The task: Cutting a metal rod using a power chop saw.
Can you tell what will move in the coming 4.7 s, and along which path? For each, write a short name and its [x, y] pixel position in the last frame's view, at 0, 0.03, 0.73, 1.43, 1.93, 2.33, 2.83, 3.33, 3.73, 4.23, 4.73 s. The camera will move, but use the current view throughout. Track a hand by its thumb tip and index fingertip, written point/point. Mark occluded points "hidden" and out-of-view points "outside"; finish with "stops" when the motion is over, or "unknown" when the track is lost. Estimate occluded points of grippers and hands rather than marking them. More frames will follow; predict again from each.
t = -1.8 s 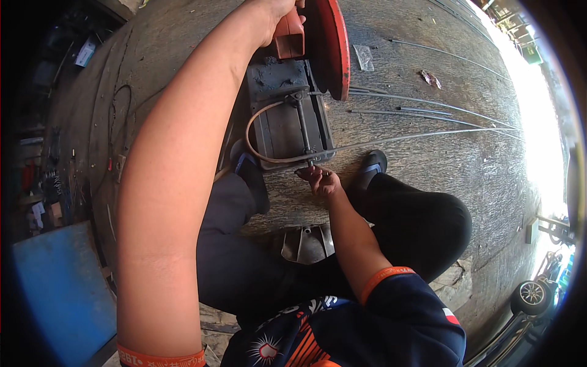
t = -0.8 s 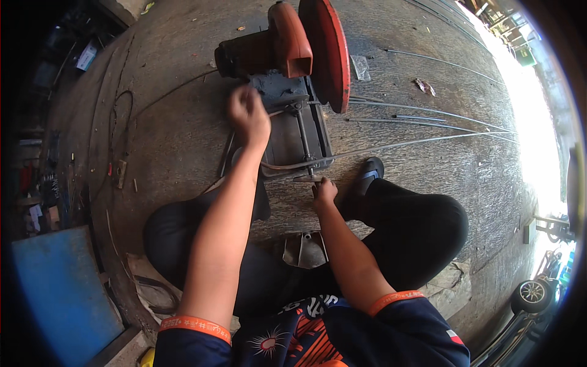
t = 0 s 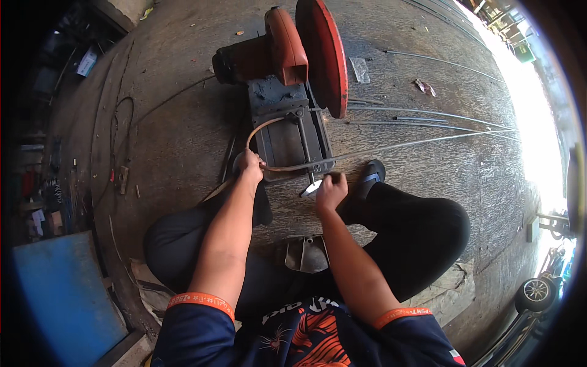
U-shaped bent metal rod: [334, 159] [334, 158] [336, 177] [334, 157] [334, 191] [335, 208] [334, 180] [336, 177] [336, 169] stops
left hand: [244, 147]/[253, 153] [244, 145]/[253, 152] [245, 162]/[252, 169] [230, 168]/[238, 170] [246, 175]/[252, 191] [246, 155]/[253, 179] [248, 124]/[254, 147] [253, 127]/[256, 146] [251, 123]/[252, 139] [249, 138]/[242, 141] [255, 148]/[259, 149]
right hand: [327, 178]/[329, 173] [333, 174]/[335, 170] [395, 168]/[398, 167] [417, 146]/[423, 148] [401, 143]/[406, 143] [380, 132]/[384, 130] [381, 121]/[374, 103] [385, 158]/[385, 161] [386, 162]/[384, 160] [359, 170]/[362, 163] [359, 167]/[363, 166]

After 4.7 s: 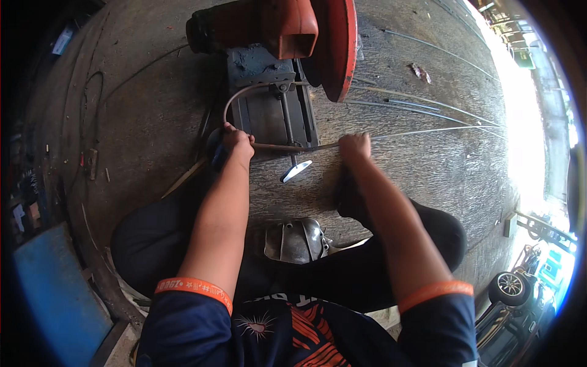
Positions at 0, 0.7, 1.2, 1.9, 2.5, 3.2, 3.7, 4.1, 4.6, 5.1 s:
U-shaped bent metal rod: [316, 148] [323, 146] [315, 149] [311, 150] [313, 159] [323, 157] [308, 150] stops
left hand: [229, 125]/[233, 126] [224, 122]/[243, 129] [219, 125]/[234, 137] [221, 127]/[234, 134] [221, 137]/[237, 151] [231, 133]/[249, 140] [219, 127]/[235, 141] stops
right hand: [342, 149]/[347, 148] [307, 183]/[312, 174] [253, 150]/[258, 143] [254, 149]/[259, 143] [356, 140]/[356, 142] [357, 134]/[355, 137] [355, 127]/[350, 128] [352, 130]/[352, 134] stops

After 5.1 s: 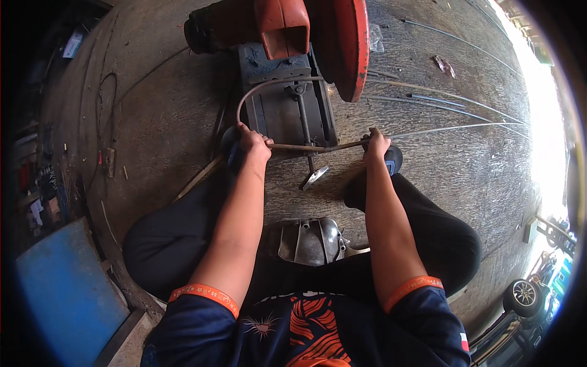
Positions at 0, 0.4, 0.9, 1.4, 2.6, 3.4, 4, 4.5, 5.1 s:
U-shaped bent metal rod: [334, 149] [338, 147] [339, 143] [331, 146] [322, 152] [327, 151] stops
red chop saw head: [298, 28] [298, 28] [298, 28] [298, 28] [298, 28] [319, 29] [309, 31] [320, 34] [319, 34]
left hand: [238, 123]/[254, 136] [237, 119]/[250, 128] [226, 90]/[227, 94] [230, 119]/[237, 126] [218, 128]/[229, 136] outside outside outside outside
right hand: [371, 128]/[377, 131] [374, 143]/[372, 142] [389, 135]/[382, 133] [379, 127]/[375, 130] [362, 136]/[360, 140] [316, 172]/[313, 174] [317, 176]/[326, 173] [323, 170]/[319, 170] [311, 176]/[319, 171]

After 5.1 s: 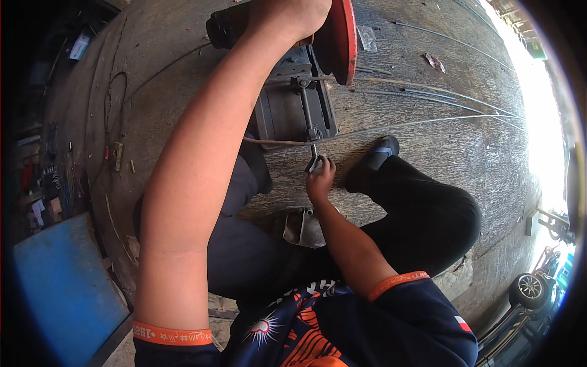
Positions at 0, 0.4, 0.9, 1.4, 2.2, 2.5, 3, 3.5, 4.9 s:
red chop saw head: [319, 31] [318, 30] [303, 30] [303, 30] [316, 27] [322, 28] [321, 32] [325, 36] [324, 55]
left hand: outside outside [237, 124]/[243, 129] [255, 128]/[254, 132] outside outside outside outside [309, 42]/[317, 33]
right hand: [314, 163]/[321, 159] [333, 153]/[332, 155] [359, 132]/[357, 133] [369, 131]/[367, 133] [318, 159]/[318, 158] [314, 164]/[320, 159] [314, 165]/[319, 156] [324, 159]/[326, 159] [319, 153]/[320, 154]

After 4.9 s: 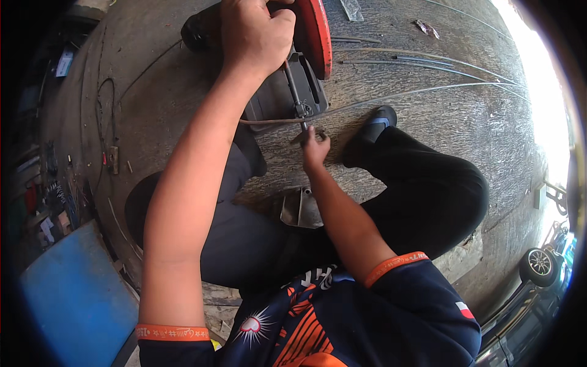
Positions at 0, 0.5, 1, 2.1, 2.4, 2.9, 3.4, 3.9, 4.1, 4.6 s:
red chop saw head: [301, 28] [311, 27] [304, 30] [307, 31] [309, 31] [310, 30] [305, 33] [286, 25] stops
left hand: [274, 14]/[282, 4] [287, 11]/[297, 1] [279, 13]/[287, 3] [282, 12]/[291, 4] [284, 11]/[292, 2] [285, 11]/[293, 2] [279, 12]/[287, 4] [233, 60]/[241, 56] [301, 143]/[303, 143] [302, 136]/[312, 139]
right hand: [314, 130]/[316, 131] [315, 136]/[314, 135] [307, 134]/[317, 131] [309, 129]/[303, 132] [315, 132]/[313, 133] [314, 131]/[306, 131] [302, 148]/[323, 133] [307, 137]/[323, 133] [329, 132]/[325, 132] [310, 139]/[314, 139]

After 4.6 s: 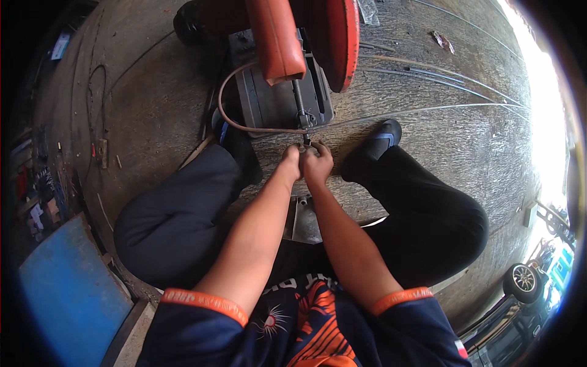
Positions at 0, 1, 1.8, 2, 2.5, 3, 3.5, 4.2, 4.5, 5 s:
metal vise screw T-handle: [307, 145] [308, 146] [314, 142] [314, 145] [311, 146] [313, 144] [315, 140] [319, 141] [322, 141] [315, 142]
left hand: [300, 143]/[310, 147] [301, 148]/[301, 146] [307, 138]/[321, 137] [304, 141]/[314, 138] [294, 144]/[300, 136] [300, 143]/[300, 137] [295, 144]/[305, 143] [312, 139]/[324, 137] [313, 135]/[323, 133] [305, 136]/[312, 132]
right hand: [309, 150]/[312, 148] [332, 139]/[314, 145] [305, 148]/[309, 148] [316, 148]/[309, 147] [319, 146]/[313, 147] [329, 140]/[321, 142] [316, 145]/[320, 141] [312, 149]/[313, 151] [319, 150]/[318, 150] [317, 142]/[324, 138]

